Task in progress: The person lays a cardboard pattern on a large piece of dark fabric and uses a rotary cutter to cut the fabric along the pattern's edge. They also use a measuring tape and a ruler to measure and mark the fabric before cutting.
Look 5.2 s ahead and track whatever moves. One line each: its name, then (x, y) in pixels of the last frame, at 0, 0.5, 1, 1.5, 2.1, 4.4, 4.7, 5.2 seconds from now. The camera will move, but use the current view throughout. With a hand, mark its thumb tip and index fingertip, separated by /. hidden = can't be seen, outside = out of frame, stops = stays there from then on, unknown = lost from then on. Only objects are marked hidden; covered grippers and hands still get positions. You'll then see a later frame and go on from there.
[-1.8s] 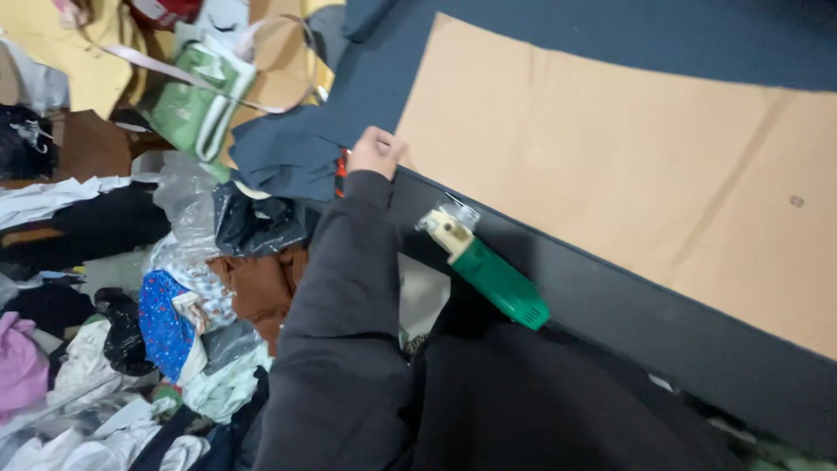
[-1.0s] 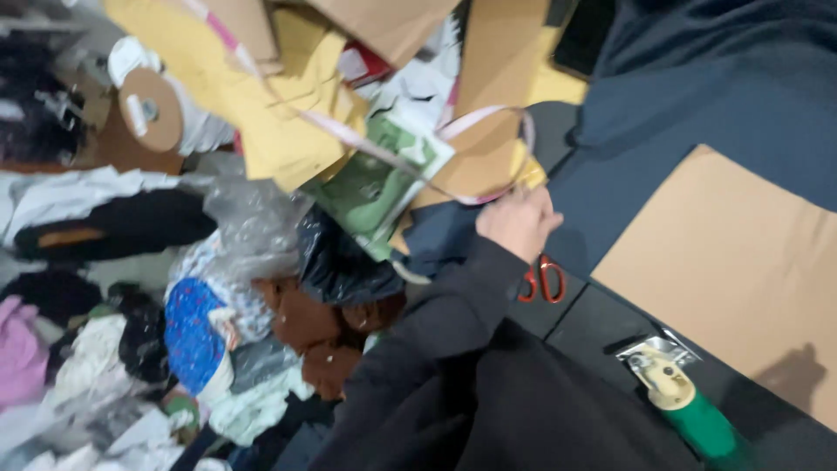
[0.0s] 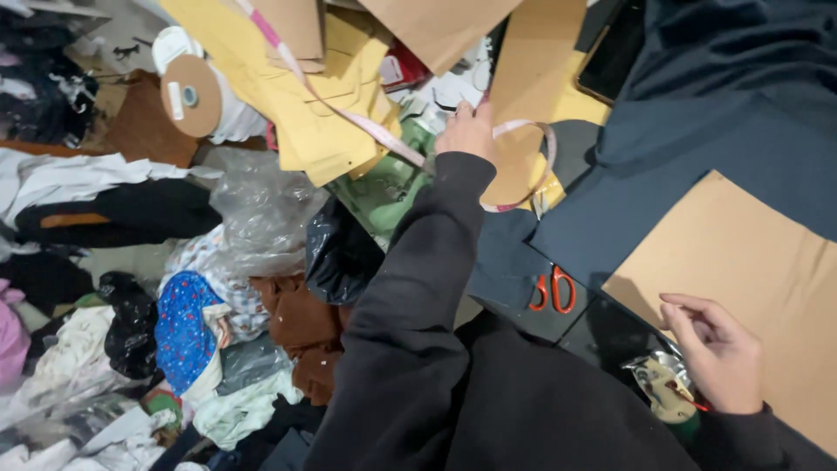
pink and white measuring tape: (425, 164) (520, 208) (487, 234) (464, 187) (423, 177) (398, 162) (407, 168) (424, 176)
left hand: (488, 131)/(486, 120) (578, 301)/(586, 298) (466, 291)/(468, 304) (484, 184)/(498, 180) (576, 190)/(574, 183) unknown
right hand: (674, 313)/(670, 300) (658, 260)/(595, 269) (713, 163)/(683, 158) (663, 237)/(663, 229) (620, 248)/(635, 233) (618, 237)/(628, 236) stops

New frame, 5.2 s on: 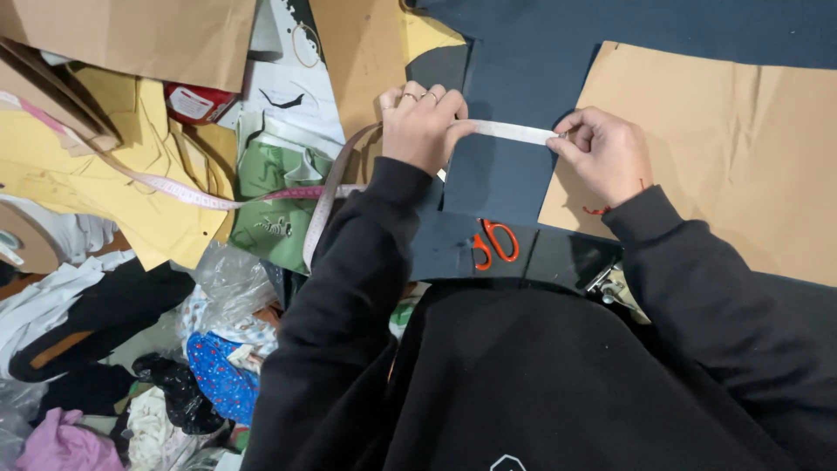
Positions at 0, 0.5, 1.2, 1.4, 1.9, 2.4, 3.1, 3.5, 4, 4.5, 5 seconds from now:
pink and white measuring tape: (327, 191) (330, 193) (326, 197) (328, 198) (328, 203) (329, 201) (333, 202) (331, 200) (336, 196) (374, 179) (672, 77)
brown cardboard trouser pattern: (739, 164) (739, 164) (781, 153) (786, 150) (776, 158) (779, 177) (779, 177) (794, 158) (801, 160) outside outside
left hand: (474, 126)/(454, 120) (467, 116)/(452, 119) (466, 118)/(448, 121) (465, 119)/(448, 122) (463, 119)/(447, 120) (464, 115)/(449, 119) (463, 115)/(446, 115) (463, 113)/(447, 114) (468, 111)/(450, 111) (523, 112)/(524, 83) (809, 186)/outside
right hand: (551, 142)/(562, 134) (607, 101)/(628, 85) (615, 70)/(630, 62) (613, 66)/(631, 56) (614, 72)/(630, 61) (605, 142)/(624, 137) (617, 109)/(637, 102) (619, 72)/(640, 58) (622, 53)/(638, 50) (746, 59)/(767, 51) outside

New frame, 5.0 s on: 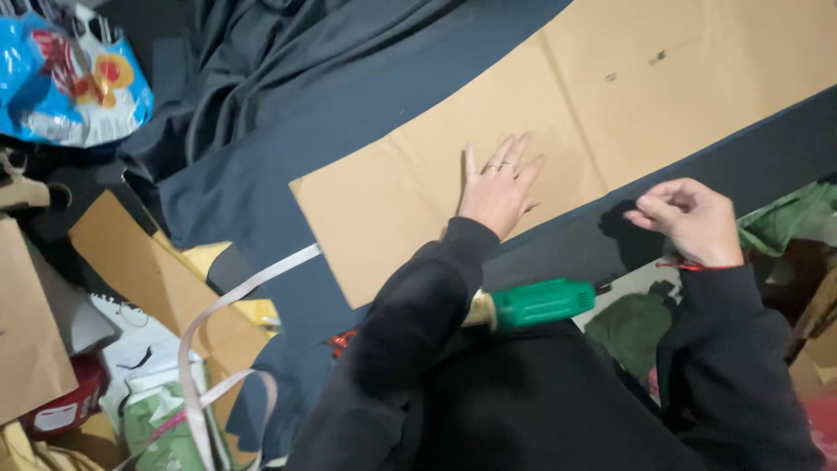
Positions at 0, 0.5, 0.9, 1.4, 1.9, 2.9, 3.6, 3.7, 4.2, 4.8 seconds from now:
small piece of tailor's chalk: hidden hidden hidden hidden hidden (816, 41) (813, 90) (814, 110) (771, 74) (715, 28)
left hand: (535, 204)/(538, 159) (604, 191)/(613, 134) (757, 180)/(776, 129) outside (834, 135)/(836, 47) (814, 141)/(801, 46) (768, 110)/(799, 51) (766, 113)/(793, 54) (764, 134)/(771, 62) (749, 129)/(720, 32)
right hand: (644, 203)/(646, 197) (834, 178)/(831, 172) outside outside outside (827, 41)/(829, 36) (820, 86)/(820, 92) (823, 106)/(823, 113) outside (720, 29)/(721, 19)

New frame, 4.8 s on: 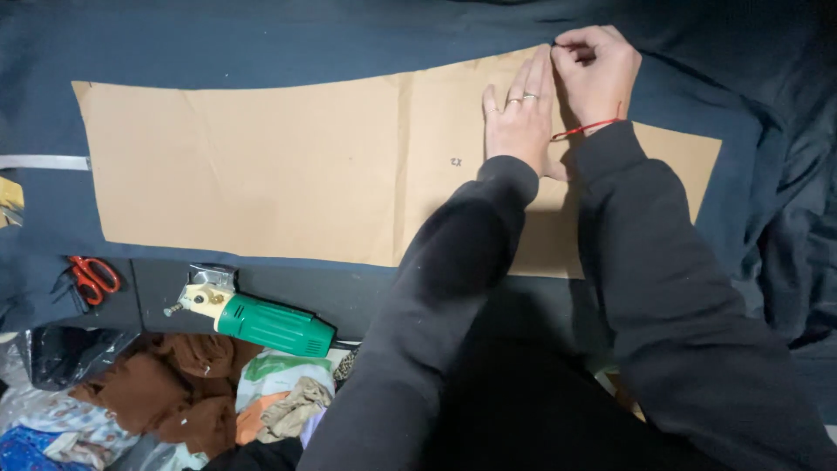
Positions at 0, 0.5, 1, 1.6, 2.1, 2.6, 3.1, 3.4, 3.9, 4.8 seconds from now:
small piece of tailor's chalk: (555, 43) (585, 82) (674, 123) (542, 39) (580, 20) (345, 67) (179, 99) (199, 92) (294, 54) hidden
left hand: (563, 173)/(543, 54) (569, 177)/(544, 53) (572, 179)/(550, 55) (567, 174)/(552, 78) (556, 171)/(549, 66) (346, 140)/(298, 98) (276, 148)/(208, 121) (271, 138)/(201, 117) (284, 144)/(199, 111) (239, 163)/(237, 165)
right hand: (562, 46)/(562, 35) (595, 89)/(595, 80) (688, 125)/(686, 120) (558, 44)/(557, 36) (593, 23)/(587, 19) outside (182, 94)/(176, 90) (205, 89)/(202, 88) (298, 50)/(294, 47) (272, 124)/(271, 120)

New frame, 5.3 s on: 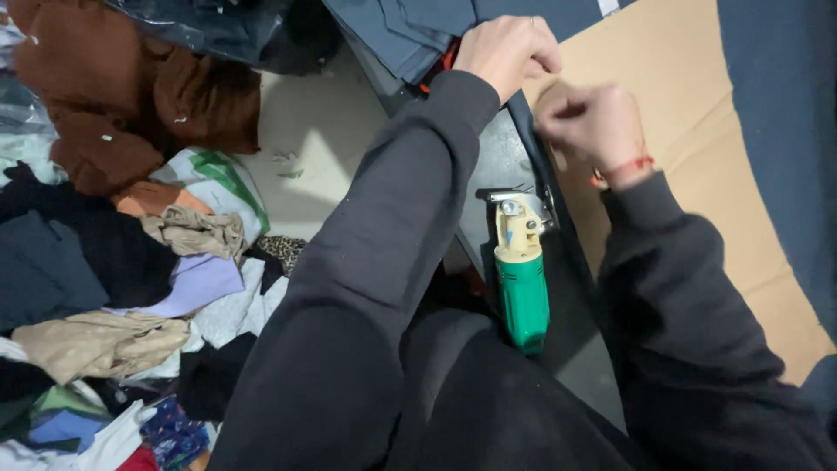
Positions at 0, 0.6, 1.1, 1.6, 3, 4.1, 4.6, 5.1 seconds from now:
left hand: (545, 69)/(550, 63) (535, 54)/(542, 54) unknown
right hand: (546, 120)/(550, 116) (590, 249)/(590, 245) (562, 222)/(562, 219) (585, 295)/(589, 287) (600, 443)/(601, 438) (615, 312)/(615, 303) (514, 8)/outside outside

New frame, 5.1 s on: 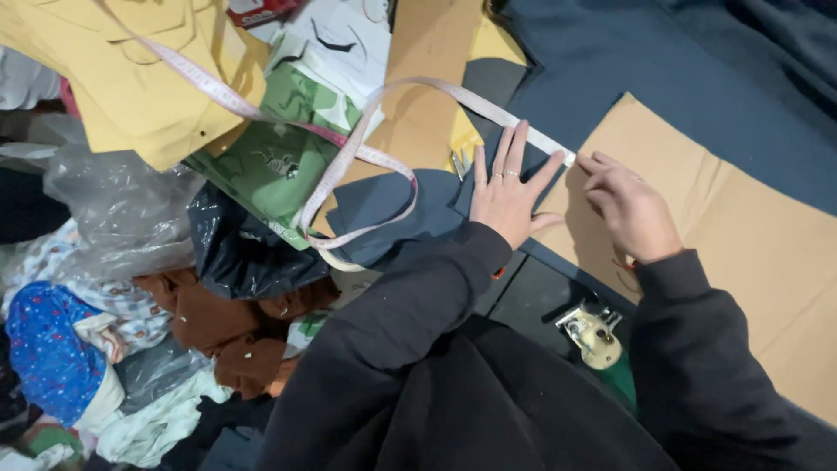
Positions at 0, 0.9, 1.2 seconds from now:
right hand: (598, 191)/(594, 183) (539, 118)/(533, 112) (532, 120)/(527, 113)

